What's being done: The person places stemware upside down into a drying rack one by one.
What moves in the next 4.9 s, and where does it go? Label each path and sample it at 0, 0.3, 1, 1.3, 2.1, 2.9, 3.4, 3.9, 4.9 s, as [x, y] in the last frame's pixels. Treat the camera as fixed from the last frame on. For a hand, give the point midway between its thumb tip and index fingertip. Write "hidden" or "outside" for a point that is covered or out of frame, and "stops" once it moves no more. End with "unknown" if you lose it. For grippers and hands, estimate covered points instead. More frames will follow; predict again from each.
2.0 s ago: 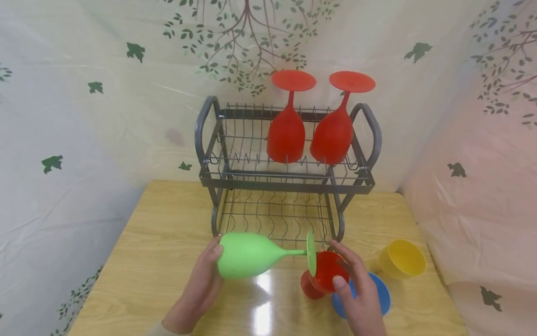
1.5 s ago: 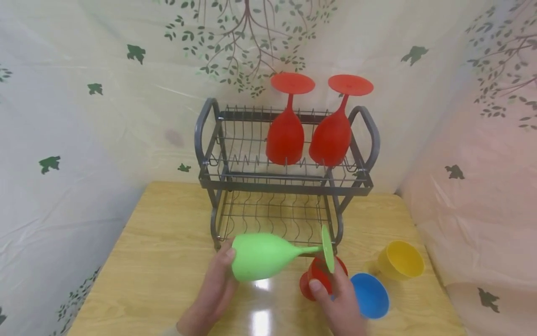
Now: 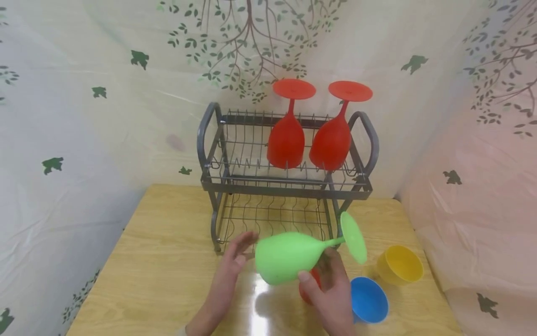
green plastic wine glass: [297, 255] [303, 252] [307, 248] [308, 238] [283, 184] [240, 124] [230, 112] [226, 111] [234, 131]
left hand: [250, 243] [232, 225] [214, 194] stops
right hand: [308, 257] [315, 254] [320, 249] [320, 239] [290, 187] [245, 125] [234, 111] [230, 111] [238, 125]

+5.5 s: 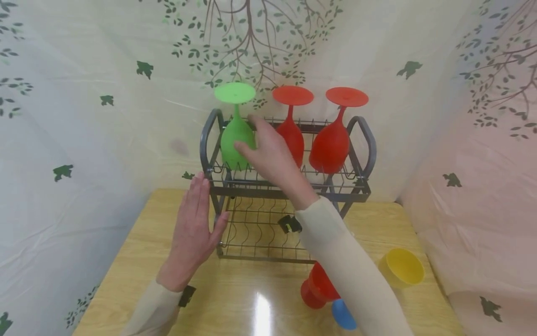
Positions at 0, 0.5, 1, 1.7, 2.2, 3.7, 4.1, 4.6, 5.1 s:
red plastic wine glass: [319, 285] [319, 285] [319, 285] [319, 285] [319, 285] [338, 281] [330, 275] [319, 267] [311, 258]
left hand: [217, 197] [217, 197] [219, 198] [258, 229] [299, 256] [346, 286] [334, 280] [322, 271] [306, 259]
right hand: [243, 130] [260, 139] [318, 168] [371, 224] [387, 244] [392, 256] [392, 256] [385, 258] [375, 257]

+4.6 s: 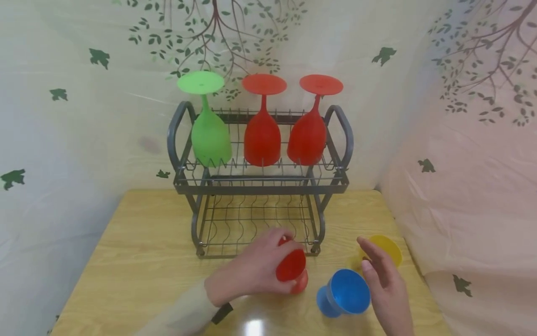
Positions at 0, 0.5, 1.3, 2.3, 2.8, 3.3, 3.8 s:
red plastic wine glass: [292, 267] [282, 259] [271, 259] [262, 257] [264, 256] [268, 254] [271, 252]
left hand: [302, 266] [285, 255] [256, 250] [235, 248] [236, 249] [240, 249] [245, 248]
right hand: [363, 249] [354, 248] [342, 247] [328, 248] [323, 246] [301, 247] [283, 253]

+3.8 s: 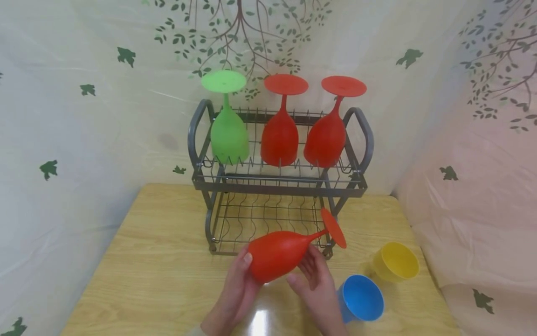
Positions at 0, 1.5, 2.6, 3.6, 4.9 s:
red plastic wine glass: [285, 253] [297, 244] [309, 229] [311, 224] [310, 224]
left hand: [259, 248] [236, 246] [222, 240] [221, 241] [254, 245]
right hand: [297, 254] [303, 245] [312, 229] [314, 227] [327, 252]

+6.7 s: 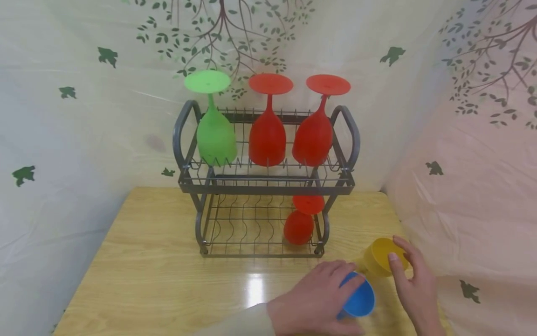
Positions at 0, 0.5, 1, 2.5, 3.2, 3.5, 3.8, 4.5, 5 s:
blue plastic wine glass: [352, 296] [352, 296] [358, 298] [302, 280] [283, 272] [273, 267] [267, 265] [259, 256] [266, 257]
left hand: [366, 304] [372, 305] [369, 304] [303, 265] [260, 251] [249, 248] [241, 247] [234, 248] [241, 252]
right hand: [392, 245] [394, 247] [397, 247] [377, 250] [364, 251] [360, 252] [357, 251] [329, 255] [307, 252]

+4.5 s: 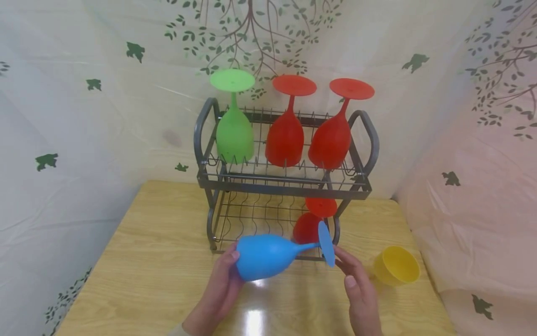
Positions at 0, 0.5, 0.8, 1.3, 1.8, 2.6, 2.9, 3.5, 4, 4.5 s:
blue plastic wine glass: [274, 255] [281, 256] [285, 258] [285, 259] [287, 256] [286, 249] [283, 242] [281, 228] [277, 224] [275, 221]
left hand: [247, 245] [254, 250] [258, 252] [258, 253] [251, 250] [223, 237] stops
right hand: [342, 258] [319, 254] [307, 256] [296, 256] [296, 253] [293, 245] [290, 241] [284, 229] [280, 223] [278, 221]

